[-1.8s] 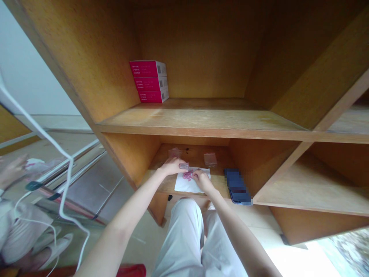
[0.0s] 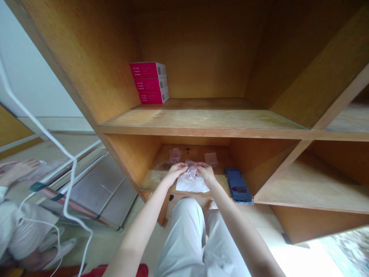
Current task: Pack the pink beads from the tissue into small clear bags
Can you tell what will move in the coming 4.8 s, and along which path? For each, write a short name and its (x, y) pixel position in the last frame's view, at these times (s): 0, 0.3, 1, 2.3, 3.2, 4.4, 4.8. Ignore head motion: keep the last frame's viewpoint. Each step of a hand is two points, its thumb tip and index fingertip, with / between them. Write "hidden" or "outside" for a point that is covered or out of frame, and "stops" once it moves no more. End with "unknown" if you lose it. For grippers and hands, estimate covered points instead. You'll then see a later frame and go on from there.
small clear zip bag: (191, 171) (188, 173) (188, 180) (187, 185) (185, 186) (187, 179) (184, 175)
left hand: (188, 167)/(189, 166) (184, 170)/(186, 169) (183, 174)/(184, 177) (184, 176)/(185, 179) (184, 176)/(185, 177) (180, 172)/(181, 173) (179, 170)/(180, 169)
right hand: (196, 166)/(196, 165) (193, 168)/(193, 168) (190, 172)/(190, 172) (185, 175)/(185, 177) (184, 174)/(184, 177) (193, 169)/(192, 171) (191, 175)/(189, 172)

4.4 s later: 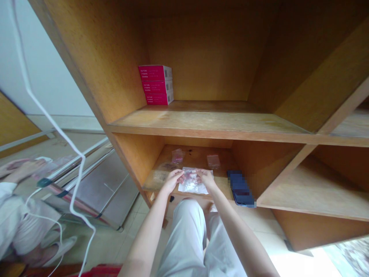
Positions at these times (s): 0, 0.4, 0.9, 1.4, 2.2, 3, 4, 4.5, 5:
small clear zip bag: (190, 180) (187, 176) (209, 157) (212, 160) stops
left hand: (183, 172)/(184, 174) (182, 171)/(182, 170) (180, 170)/(183, 170) (181, 170)/(183, 170) (181, 170)/(183, 170) (181, 171)/(182, 169) (184, 169)/(186, 170) (179, 159)/(179, 156) (182, 158)/(180, 157)
right hand: (196, 171)/(195, 172) (194, 175)/(192, 173) (211, 156)/(210, 153) (216, 159)/(214, 157) (218, 160)/(216, 157) (206, 170)/(202, 167) stops

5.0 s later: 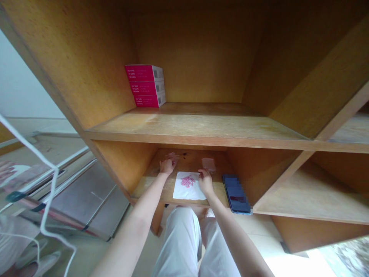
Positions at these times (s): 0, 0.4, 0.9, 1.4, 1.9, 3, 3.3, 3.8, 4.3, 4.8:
small clear zip bag: (171, 158) (170, 157) (172, 160) (176, 175) (174, 186) (173, 185) (173, 183) (171, 181) (168, 181) (167, 178)
left hand: (176, 162)/(174, 162) (169, 157)/(169, 157) (167, 161)/(168, 161) (168, 175)/(170, 176) (172, 181)/(170, 183) (173, 181)/(173, 185) (171, 180)/(171, 183) (169, 179)/(169, 183) (167, 178)/(164, 184) (170, 181)/(171, 173)
right hand: (202, 176)/(198, 171) (202, 176)/(198, 172) (202, 176)/(198, 172) (187, 172)/(185, 173) (174, 181)/(176, 182) (174, 183)/(174, 184) (176, 182)/(176, 185) (176, 179)/(174, 177) (174, 179)/(169, 181) (173, 179)/(173, 182)

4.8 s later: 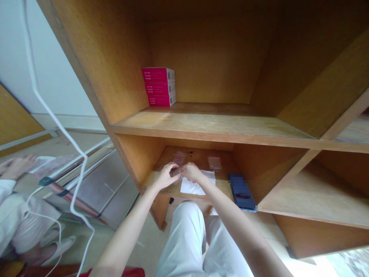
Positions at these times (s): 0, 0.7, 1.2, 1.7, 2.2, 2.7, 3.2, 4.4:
small clear zip bag: (176, 172) (180, 174) (180, 174) (186, 174) (192, 174) (194, 172) (196, 174) (199, 173)
left hand: (179, 175)/(179, 168) (186, 180)/(183, 168) (186, 179)/(184, 169) (190, 180)/(190, 169) (197, 180)/(197, 169) (199, 179)/(199, 170) stops
right hand: (182, 174)/(182, 177) (187, 176)/(182, 177) (191, 171)/(186, 171) (207, 165)/(201, 161) (210, 167)/(203, 163) (208, 168)/(201, 164) stops

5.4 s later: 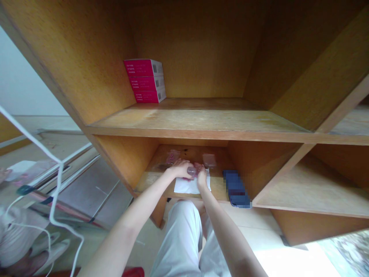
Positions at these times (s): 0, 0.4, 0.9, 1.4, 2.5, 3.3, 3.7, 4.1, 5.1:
small clear zip bag: (191, 171) (190, 169) (188, 167) (187, 165) (186, 176) (184, 184) stops
left hand: (193, 180)/(194, 169) (191, 177)/(192, 169) (192, 173)/(191, 164) (192, 171)/(187, 157) (182, 172)/(182, 174) (181, 176)/(181, 178) stops
right hand: (202, 166)/(195, 164) (203, 166)/(196, 164) (203, 167)/(196, 164) (195, 167)/(192, 167) (191, 171)/(190, 171) (187, 175)/(187, 178) (186, 177)/(187, 179) (183, 177)/(183, 179) (184, 177)/(183, 179)

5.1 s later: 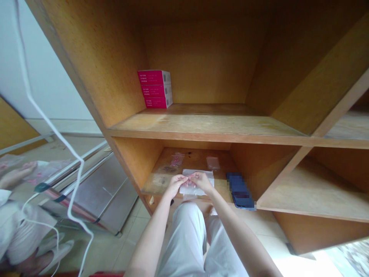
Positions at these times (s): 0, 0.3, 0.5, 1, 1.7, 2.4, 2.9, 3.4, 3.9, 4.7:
small clear zip bag: (189, 187) (192, 186) (193, 185) (191, 181) (211, 159) stops
left hand: (188, 179)/(189, 180) (188, 178)/(191, 177) (187, 177)/(190, 178) (185, 175)/(186, 177) (184, 175)/(187, 174) (183, 174)/(187, 173) (183, 174)/(186, 173) (183, 174)/(184, 171) (181, 164)/(182, 161) (175, 158)/(175, 158)
right hand: (190, 177)/(189, 180) (194, 175)/(190, 178) (195, 174)/(192, 178) (197, 178)/(195, 178) (213, 157)/(213, 153) (215, 160)/(215, 157) (215, 158)/(213, 155) (205, 171)/(202, 168) stops

